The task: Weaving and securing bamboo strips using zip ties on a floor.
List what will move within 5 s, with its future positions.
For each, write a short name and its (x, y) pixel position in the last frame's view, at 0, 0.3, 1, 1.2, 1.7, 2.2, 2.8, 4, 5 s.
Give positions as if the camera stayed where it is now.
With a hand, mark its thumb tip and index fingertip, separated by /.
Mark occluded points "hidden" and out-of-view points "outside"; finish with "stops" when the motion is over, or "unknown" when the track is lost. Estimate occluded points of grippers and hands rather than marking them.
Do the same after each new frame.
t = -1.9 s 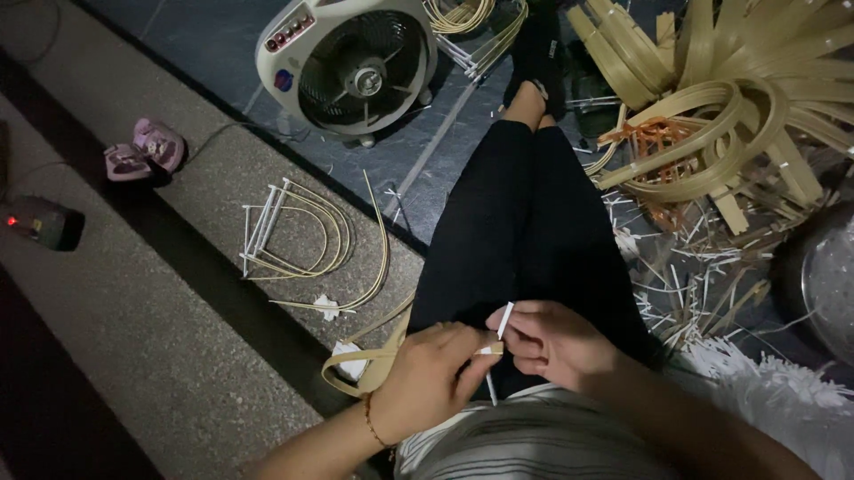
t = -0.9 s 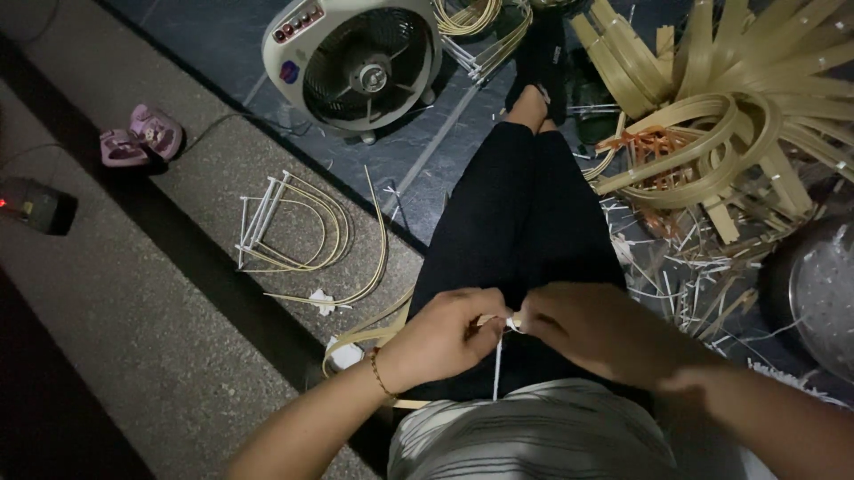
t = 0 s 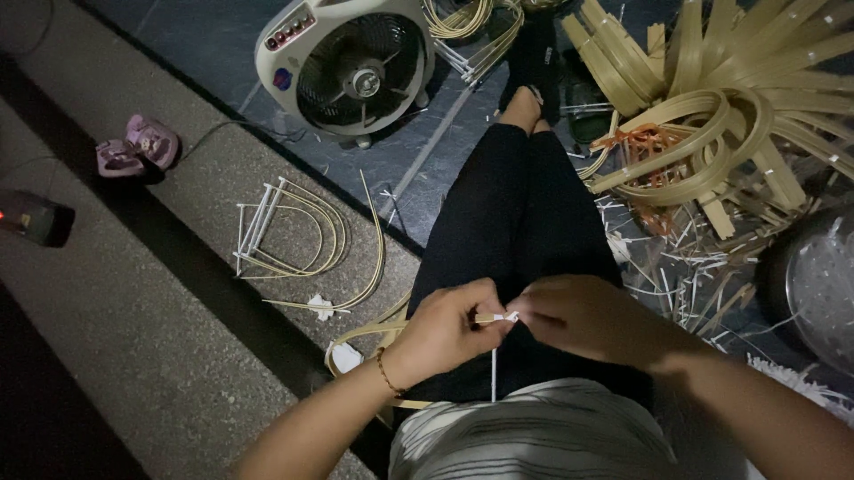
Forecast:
U-shaped bamboo frame with white crossbar: (494, 365) (496, 368) (498, 364) (497, 363) (451, 342) (472, 309) (503, 335) (500, 334) (481, 343)
left hand: (508, 328)/(491, 317) (507, 333)/(492, 318) (496, 333)/(499, 322) (493, 329)/(503, 310) (459, 277)/(472, 259) (478, 262)/(488, 238) (485, 283)/(494, 274) (482, 283)/(482, 282) (474, 231)/(483, 222)
right hand: (528, 325)/(514, 312) (524, 315)/(516, 311) (524, 316)/(515, 310) (529, 330)/(516, 319) (483, 285)/(467, 283) (493, 254)/(486, 257) (507, 283)/(497, 271) (495, 281)/(493, 276) (483, 250)/(486, 233)

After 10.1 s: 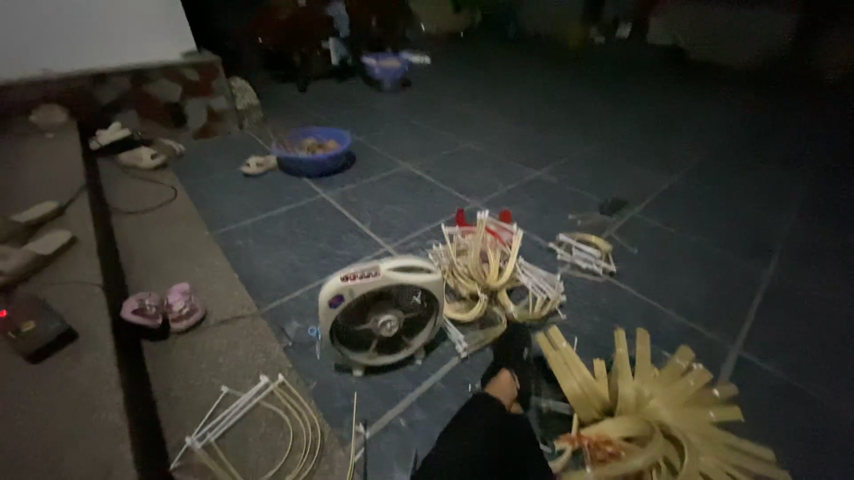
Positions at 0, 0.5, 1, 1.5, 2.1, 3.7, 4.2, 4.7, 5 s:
U-shaped bamboo frame with white crossbar: hidden outside (541, 445) outside (323, 418) (285, 427) stops

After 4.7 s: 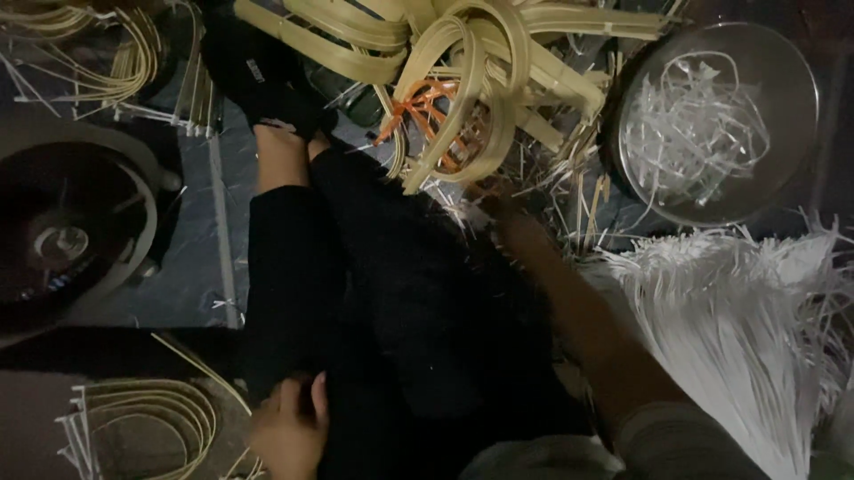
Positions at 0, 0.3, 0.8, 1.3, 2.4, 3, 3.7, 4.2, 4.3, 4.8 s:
bundle of curved bamboo strips with orange ties: (464, 93) (464, 93) (464, 93) (464, 93) (464, 93) (464, 93) (436, 52) (391, 15) (373, 35) (373, 35)
left hand: (320, 376)/(303, 385) (314, 396)/(301, 403) (316, 387)/(305, 389) (270, 408)/(268, 376) outside (290, 468)/(275, 443) (334, 374)/(326, 365) (333, 401)/(327, 394) (335, 415)/(334, 405) (326, 389)/(324, 384)
right hand: (496, 227)/(504, 219) (541, 179)/(549, 177) (503, 242)/(495, 227) (542, 224)/(524, 204) outside (387, 188)/(394, 129) (458, 24)/outside (442, 6)/outside (470, 106)/(474, 111) (466, 177)/(462, 169)

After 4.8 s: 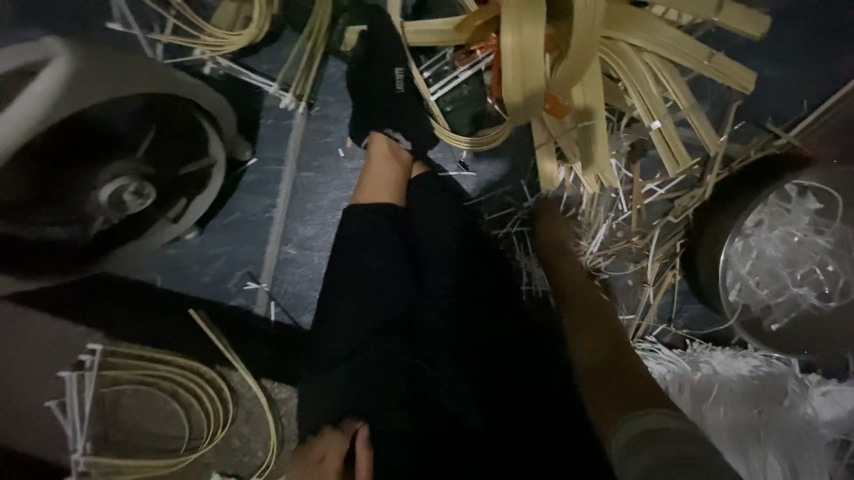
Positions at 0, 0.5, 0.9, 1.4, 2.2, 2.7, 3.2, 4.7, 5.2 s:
left hand: (361, 431)/(358, 424) (269, 472)/(274, 451) outside outside outside outside outside outside (377, 450)/(367, 450)
right hand: (537, 229)/(532, 219) (593, 275)/(585, 254) outside outside outside outside (775, 433)/(771, 422) (582, 171)/(572, 172) (577, 239)/(579, 247)

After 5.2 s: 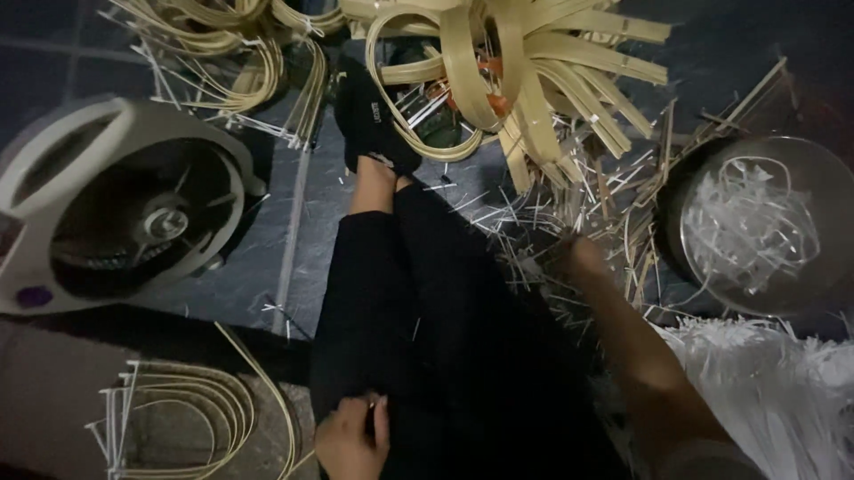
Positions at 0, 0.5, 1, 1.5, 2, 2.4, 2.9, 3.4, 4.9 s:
long flat bamboo strip: (302, 461) (294, 454) (286, 447) outside outside outside outside outside outside
short bamboo stick with bent ends: hidden hidden hidden (498, 364) outside outside outside (425, 478) outside
left hand: (380, 401)/(372, 402) (383, 398)/(376, 398) (375, 385)/(368, 384) outside outside outside outside outside outside
right hand: (560, 236)/(564, 244) (551, 213)/(572, 217) (539, 285)/(541, 283) (488, 384)/(473, 381) (408, 474)/(390, 449) (414, 463)/(403, 440) outside outside outside

